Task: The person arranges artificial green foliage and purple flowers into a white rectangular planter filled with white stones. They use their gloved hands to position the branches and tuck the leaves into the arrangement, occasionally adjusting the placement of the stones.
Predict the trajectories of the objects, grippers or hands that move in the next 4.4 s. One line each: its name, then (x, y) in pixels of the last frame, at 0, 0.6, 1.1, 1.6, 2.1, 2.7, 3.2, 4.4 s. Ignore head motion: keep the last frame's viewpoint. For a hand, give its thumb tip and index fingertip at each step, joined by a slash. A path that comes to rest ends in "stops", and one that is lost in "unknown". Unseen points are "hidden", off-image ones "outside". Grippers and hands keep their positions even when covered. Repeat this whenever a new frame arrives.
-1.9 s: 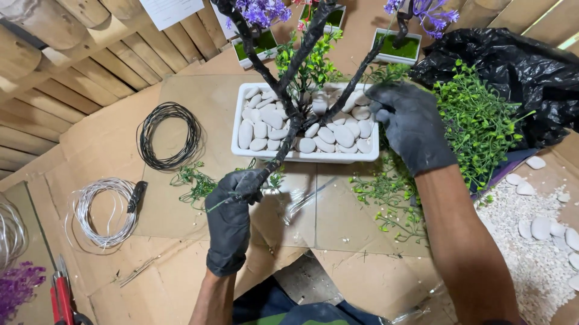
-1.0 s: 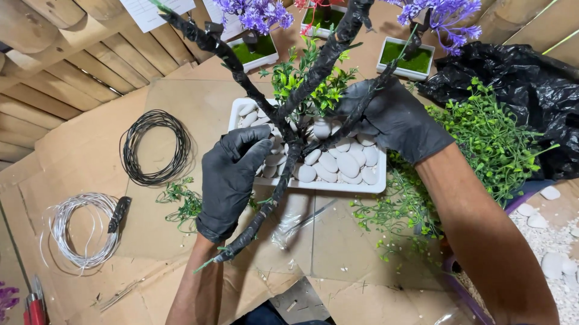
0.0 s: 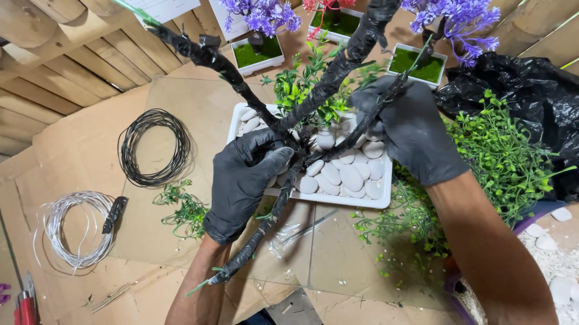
green leafy sprig: (367, 76) (453, 106) (342, 102) (335, 112) (336, 119) (333, 123) (333, 123) (327, 108)
left hand: (289, 152)/(284, 143) (282, 150)/(281, 144) (287, 148)/(279, 139) (289, 150)/(280, 141) (287, 149)/(279, 141) (284, 151)/(276, 141) (282, 149)/(276, 141) (298, 156)/(295, 161)
right hand: (364, 94)/(366, 87) (431, 113)/(434, 124) (368, 81)/(362, 87) (353, 86)/(347, 92) (360, 122)/(356, 128) (354, 142)/(349, 150) (349, 149)/(345, 159) (344, 137)/(350, 130)

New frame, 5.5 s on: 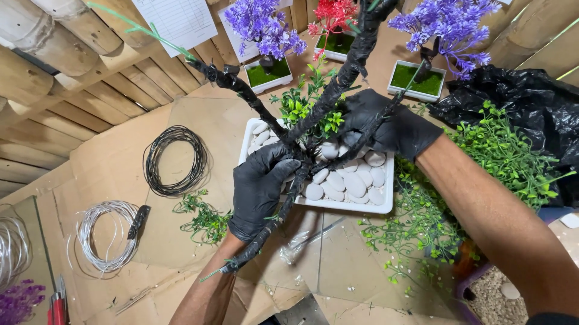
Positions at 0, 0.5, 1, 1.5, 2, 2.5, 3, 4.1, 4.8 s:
green sprig with yellow-green tips: hidden hidden (273, 227) (273, 227) (273, 227) (273, 227) (273, 227) (307, 236) (353, 238)
left hand: (291, 161)/(291, 160) (300, 162)/(300, 162) (298, 163)/(299, 159) (248, 190)/(244, 176) (242, 254)/(242, 247) (254, 255)/(253, 248) (245, 256)/(240, 242) (259, 202)/(256, 193) (328, 262)/(328, 261)
right hand: (336, 120)/(329, 127) (390, 107)/(384, 105) (446, 188)/(433, 174) (386, 260)/(386, 254) (334, 275)/(341, 269) (342, 275)/(349, 271) (334, 275)/(343, 272) (321, 255)/(323, 245) (332, 244)/(334, 228)

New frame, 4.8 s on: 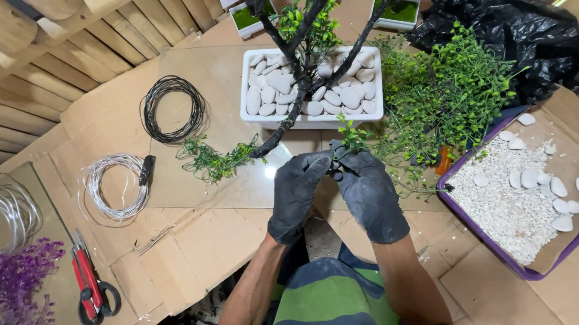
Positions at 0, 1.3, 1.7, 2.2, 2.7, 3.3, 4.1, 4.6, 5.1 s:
green sprig with yellow-green tips: (352, 136) (354, 90) (334, 65) hidden hidden hidden hidden hidden hidden
left hand: (333, 158)/(332, 159) (308, 140)/(313, 144) (264, 111)/(263, 98) (275, 76)/(272, 51) (278, 69)/(280, 49) (299, 71)/(293, 41) (296, 75)/(293, 47) (297, 69)/(296, 50) (300, 70)/(300, 53)
right hand: (333, 150)/(333, 141) (340, 88)/(339, 75) (342, 69)/(336, 53) (337, 70)/(333, 52) (337, 73)/(333, 54) (335, 73)/(329, 54) (336, 69)/(330, 52) (335, 70)/(329, 53) (332, 73)/(328, 53)

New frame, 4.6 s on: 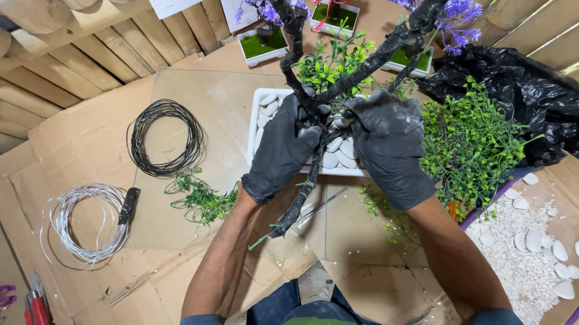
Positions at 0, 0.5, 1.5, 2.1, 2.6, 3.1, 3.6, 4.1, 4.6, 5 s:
left hand: (321, 123)/(321, 102) (323, 123)/(323, 103) (323, 121)/(324, 104) (324, 123)/(323, 108) (322, 123)/(319, 108) (329, 122)/(321, 105) (335, 122)/(323, 104) (339, 120)/(327, 89) (327, 123)/(325, 101) (323, 124)/(321, 103)
right hand: (355, 120)/(351, 103) (350, 121)/(349, 101) (351, 116)/(350, 104) (348, 110)/(353, 98) (358, 117)/(356, 104) (357, 114)/(355, 100) (346, 114)/(346, 100) (343, 114)/(351, 98) (353, 136)/(353, 110) (348, 133)/(345, 120)

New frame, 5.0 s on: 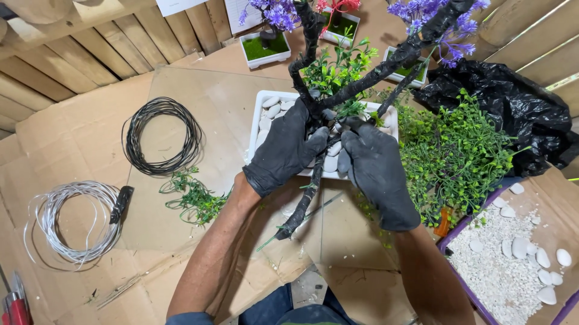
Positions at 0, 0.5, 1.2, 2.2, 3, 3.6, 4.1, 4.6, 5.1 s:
small dark green sprig: hidden hidden hidden hidden (248, 196) (275, 203) (364, 227) (350, 228) (349, 231)
left hand: (326, 129)/(323, 108) (327, 127)/(325, 108) (326, 130)/(318, 117) (310, 132)/(317, 124) (252, 167)/(247, 149) (253, 213)/(255, 193) (246, 225)/(249, 200) (316, 250)/(324, 234) (342, 246)/(342, 226)
right hand: (347, 139)/(344, 126) (332, 109)/(339, 110) (361, 132)/(350, 132) (359, 209)/(358, 198) (269, 199)/(270, 191) (301, 208)/(297, 196) (356, 233)/(362, 235) (352, 237)/(352, 228) (358, 237)/(358, 223)

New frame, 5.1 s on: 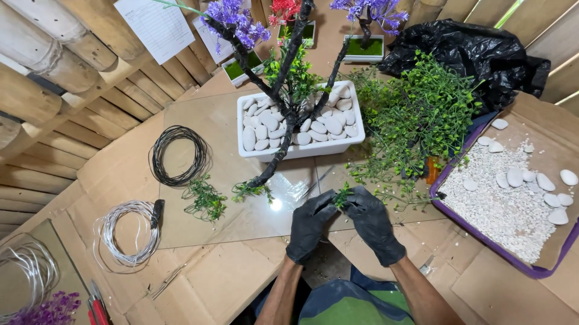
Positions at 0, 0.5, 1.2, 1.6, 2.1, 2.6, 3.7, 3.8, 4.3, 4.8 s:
small dark green sprig: (342, 196) (341, 196) (348, 193) (347, 194) (350, 192) (340, 169) (340, 138) (337, 120) (331, 101) (321, 97)
left hand: (334, 206)/(331, 190) (333, 206)/(329, 195) (327, 201)/(334, 194) (327, 202)/(332, 193) (327, 202)/(333, 196) (322, 186)/(328, 198) (299, 176)/(308, 175) (287, 179)/(292, 172) (245, 139)/(253, 134) (253, 107)/(255, 94)
right hand: (357, 203)/(356, 192) (326, 209)/(335, 203) (340, 202)/(345, 194) (342, 202)/(345, 191) (341, 204)/(346, 197) (337, 186)/(336, 191) (316, 147)/(327, 144) (319, 130)/(331, 120) (331, 114)/(369, 107) (324, 120)/(342, 102)

